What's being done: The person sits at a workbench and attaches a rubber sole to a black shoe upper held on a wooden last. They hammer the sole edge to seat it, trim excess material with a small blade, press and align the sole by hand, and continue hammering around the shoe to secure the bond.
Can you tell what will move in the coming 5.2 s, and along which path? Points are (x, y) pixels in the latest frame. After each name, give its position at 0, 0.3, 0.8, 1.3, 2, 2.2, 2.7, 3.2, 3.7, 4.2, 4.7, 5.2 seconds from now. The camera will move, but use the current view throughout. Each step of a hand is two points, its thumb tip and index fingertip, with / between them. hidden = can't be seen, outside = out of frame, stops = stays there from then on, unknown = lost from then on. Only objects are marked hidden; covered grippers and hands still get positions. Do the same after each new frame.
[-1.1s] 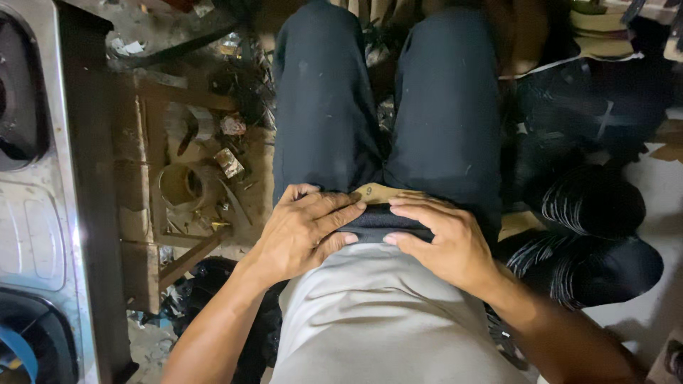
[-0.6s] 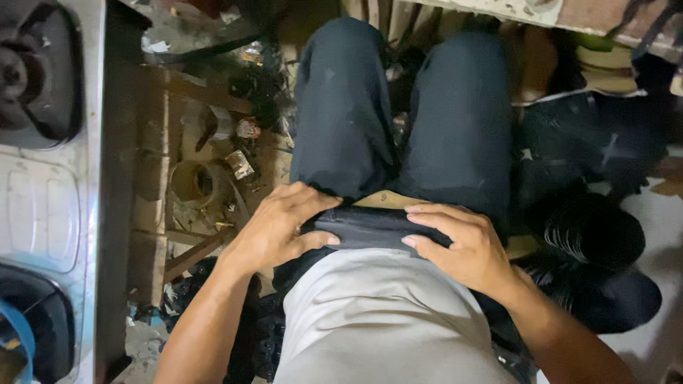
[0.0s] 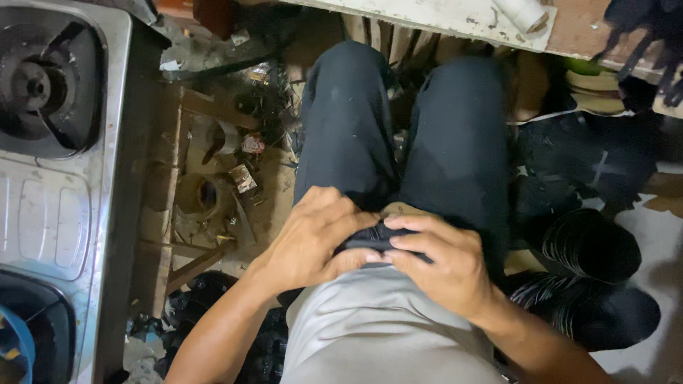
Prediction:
black shoe with rubber sole on wooden last: (379, 237) (382, 231) (381, 175) (372, 175) (411, 233) (413, 234) (414, 232) (415, 232) (416, 227) (441, 170) (437, 219) (435, 250)
hammer with white-wrapped handle: (521, 12) (521, 12) (521, 12) (521, 12) (514, 221) (513, 275) (494, 236) (521, 183) (511, 178) (554, 223) (562, 231) (562, 241)
left hand: (376, 263)/(375, 221) (377, 206)/(370, 168) (360, 95)/(392, 99) (344, 78)/(381, 86) (405, 136)/(418, 144) (405, 144)/(419, 151) (420, 145)/(427, 152) (428, 149)/(431, 160) (428, 148)/(429, 158) (468, 204)/(466, 125) (447, 257)/(465, 185) (441, 279)/(470, 213)
right hand: (386, 256)/(396, 244) (395, 221)/(406, 203) (371, 195)/(403, 120) (472, 6)/outside (522, 202)/(504, 161) (478, 262)/(471, 239) (468, 221)/(467, 210) (470, 192)/(459, 182) (471, 175)/(464, 173) (492, 210)/(496, 181) (519, 227)/(501, 200) (519, 238)/(493, 224)

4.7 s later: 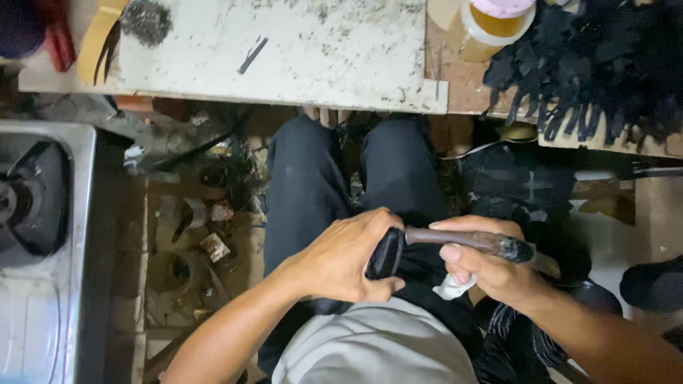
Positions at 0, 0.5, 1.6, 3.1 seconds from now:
black shoe with rubber sole on wooden last: (381, 259) (383, 286) (355, 201) (368, 217)
hammer with white-wrapped handle: (480, 252) (481, 260) (420, 300) (421, 220)
left hand: (395, 290)/(397, 227) (394, 311)/(403, 250) (352, 216)/(386, 224) (360, 244)/(369, 224)
right hand: (451, 253)/(434, 232) (452, 263)/(432, 254) (396, 301)/(406, 254) (413, 201)/(417, 224)

